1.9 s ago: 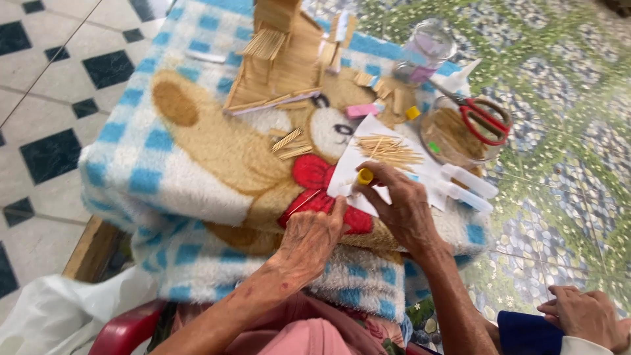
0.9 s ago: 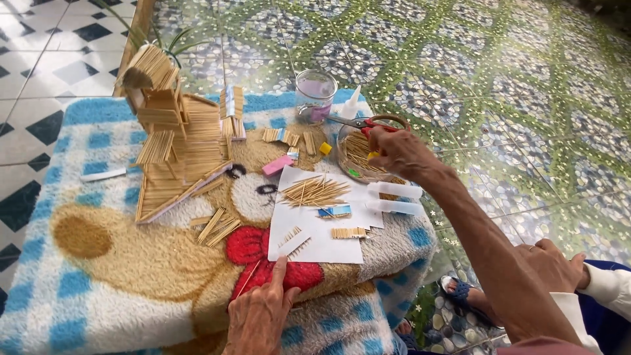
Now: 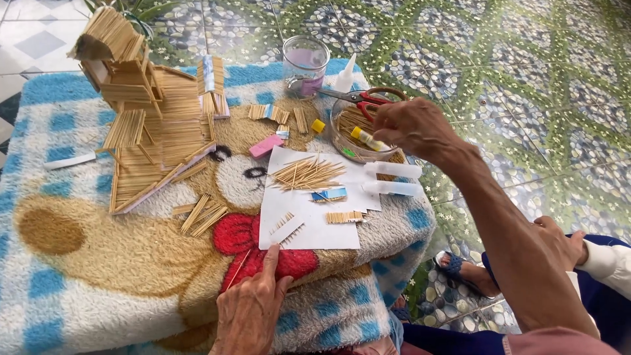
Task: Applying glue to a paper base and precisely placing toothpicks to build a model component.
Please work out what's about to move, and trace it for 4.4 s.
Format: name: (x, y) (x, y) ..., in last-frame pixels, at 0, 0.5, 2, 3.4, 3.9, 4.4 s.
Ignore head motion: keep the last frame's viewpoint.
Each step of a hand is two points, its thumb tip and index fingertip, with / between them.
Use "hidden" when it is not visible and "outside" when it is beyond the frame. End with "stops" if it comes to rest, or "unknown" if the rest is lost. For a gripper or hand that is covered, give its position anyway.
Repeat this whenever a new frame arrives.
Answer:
strip of short toothpick pieces: (344, 217) (344, 217) (285, 228) stops
left hand: (288, 280)/(271, 242) (288, 278)/(272, 241) (271, 287)/(265, 248) (296, 266)/(277, 231) (296, 266)/(280, 232) (297, 269)/(282, 235)
right hand: (378, 137)/(382, 139) (363, 209)/(360, 204) (278, 234)/(275, 228) (296, 221)/(283, 210) (312, 242)/(294, 208) (323, 243)/(311, 211)

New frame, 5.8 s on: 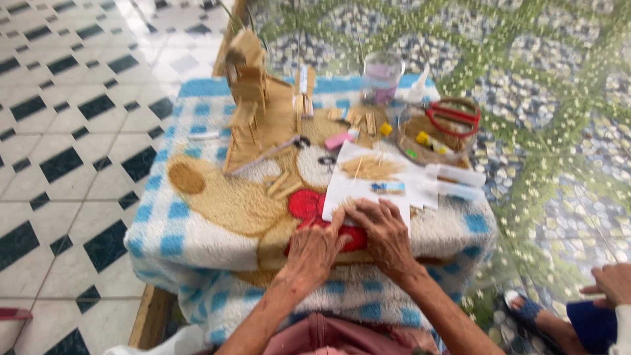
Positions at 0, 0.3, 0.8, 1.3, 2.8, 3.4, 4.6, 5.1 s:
left hand: (350, 235)/(343, 207) (348, 236)/(344, 208) (345, 232)/(339, 223) (327, 209)/(326, 215) (350, 245)/(343, 213) (351, 248)/(346, 215) (349, 246)/(345, 225) (348, 245)/(347, 222)
right hand: (363, 222)/(346, 209) (358, 224)/(349, 208) (357, 226)/(346, 211) (367, 226)/(343, 214) (361, 222)/(343, 218) (362, 223)/(344, 217) (343, 234)/(344, 212) (349, 228)/(346, 210)

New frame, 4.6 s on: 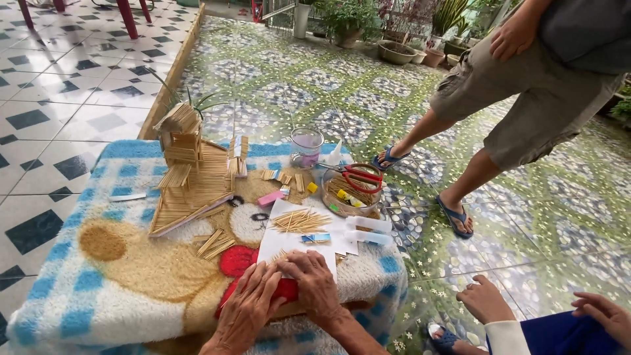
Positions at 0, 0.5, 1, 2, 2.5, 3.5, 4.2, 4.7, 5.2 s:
strip of short toothpick pieces: (281, 257) (280, 258) (280, 259) (273, 264) (271, 265) (273, 266) (284, 256) (265, 270) (270, 267)
left hand: (284, 295)/(279, 274) (283, 293)/(281, 270) (282, 293)/(281, 270) (275, 291)/(274, 269) (131, 246)/(124, 250) (114, 243)/(108, 268) (111, 243)/(111, 262) (110, 244)/(121, 253) (113, 241)/(122, 260)
right hand: (278, 283)/(278, 261) (284, 277)/(280, 259) (284, 277)/(279, 260) (291, 282)/(278, 265) (289, 277)/(275, 264) (298, 277)/(277, 265) (300, 264)/(287, 253) (287, 279)/(269, 272) (301, 271)/(272, 267)

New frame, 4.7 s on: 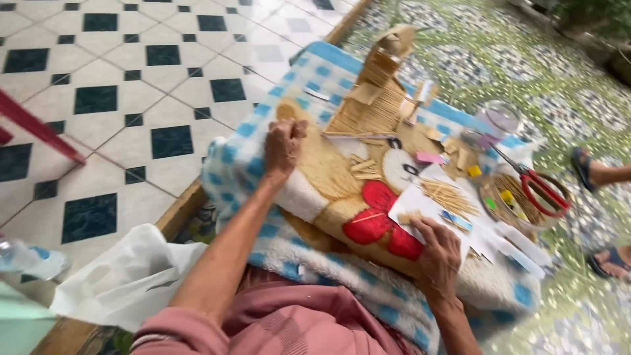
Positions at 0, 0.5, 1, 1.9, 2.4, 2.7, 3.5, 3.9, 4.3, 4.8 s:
right hand: (425, 238)/(412, 221) (439, 239)/(416, 219) (442, 239)/(419, 219) (432, 221)/(434, 216) (433, 223)/(432, 218) (431, 223)/(431, 219) (399, 220)/(412, 208) (402, 219)/(412, 208) (407, 216)/(411, 217) (427, 211)/(431, 215)

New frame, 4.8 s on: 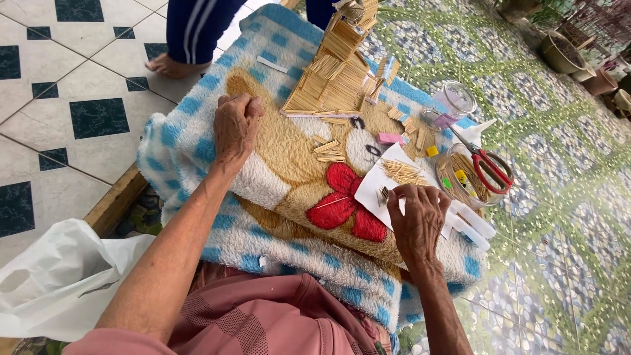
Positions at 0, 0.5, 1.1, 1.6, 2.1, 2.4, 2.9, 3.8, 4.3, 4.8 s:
paper strip with spaced toothpicks: (384, 194) (383, 195) (403, 191) (412, 193) (394, 213) (393, 224) (422, 261) (421, 268) (419, 264) (416, 262)
left hand: (258, 98)/(260, 117) (261, 98)/(260, 117) (259, 100)/(259, 119) (268, 96)/(266, 108) (383, 218)/(390, 206) (387, 234)/(390, 218) (417, 263)/(423, 250) (418, 274)/(428, 261) (415, 267)/(425, 258) (409, 262)/(420, 253)
right hand: (392, 194)/(396, 198) (391, 194)/(394, 200) (415, 187)/(417, 193) (437, 184)/(429, 194) (414, 208)/(406, 215) (420, 221)/(407, 227) (403, 279)/(418, 231) (412, 281)/(421, 248) (406, 275)/(419, 244) (401, 273)/(418, 242)

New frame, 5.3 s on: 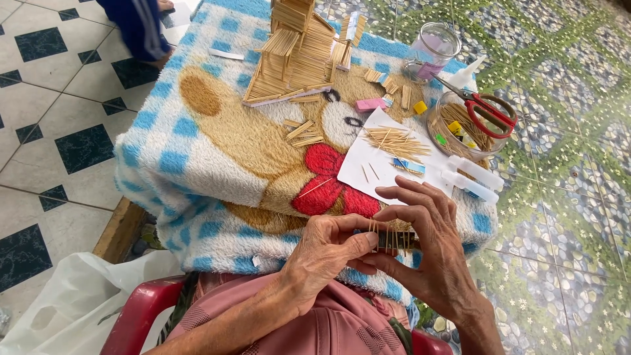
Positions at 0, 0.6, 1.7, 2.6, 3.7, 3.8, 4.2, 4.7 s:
paper strip with spaced toothpicks: (390, 240) (391, 237) (344, 175) (330, 152) (341, 150) (343, 151) (346, 153) (354, 165)
left hand: (383, 237)/(391, 230) (379, 231)/(392, 228) (319, 166)/(334, 175) (284, 148)/(330, 144) (297, 145)/(338, 146) (298, 146)/(341, 146) (301, 147)/(343, 146) (308, 154)/(358, 159)
right hand: (365, 253)/(378, 219) (363, 251)/(378, 215) (404, 187)/(404, 182) (382, 172)/(384, 177) (371, 180)/(366, 159) (370, 180)/(366, 162) (369, 178)/(367, 162) (384, 183)/(386, 152)

